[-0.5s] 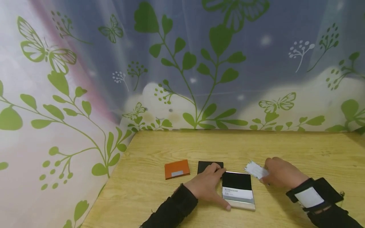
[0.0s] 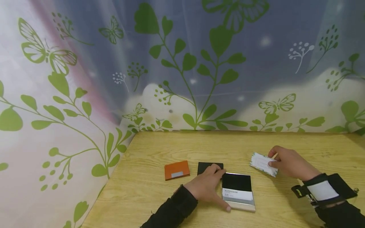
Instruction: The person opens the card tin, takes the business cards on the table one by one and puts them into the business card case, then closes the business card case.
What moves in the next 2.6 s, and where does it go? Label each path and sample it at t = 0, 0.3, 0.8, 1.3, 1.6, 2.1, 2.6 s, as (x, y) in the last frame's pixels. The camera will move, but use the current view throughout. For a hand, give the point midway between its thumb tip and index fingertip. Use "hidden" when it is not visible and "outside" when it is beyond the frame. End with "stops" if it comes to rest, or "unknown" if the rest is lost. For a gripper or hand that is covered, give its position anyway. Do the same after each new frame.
white business card with leafy border: (264, 164) (246, 176) (237, 179) (237, 191) (236, 195) (237, 196) hidden
left hand: (226, 184) (226, 183) (225, 183) (226, 183) (226, 183) (226, 184) (226, 192)
right hand: (264, 159) (247, 168) (238, 175) (238, 186) (238, 191) (236, 175) (239, 187)

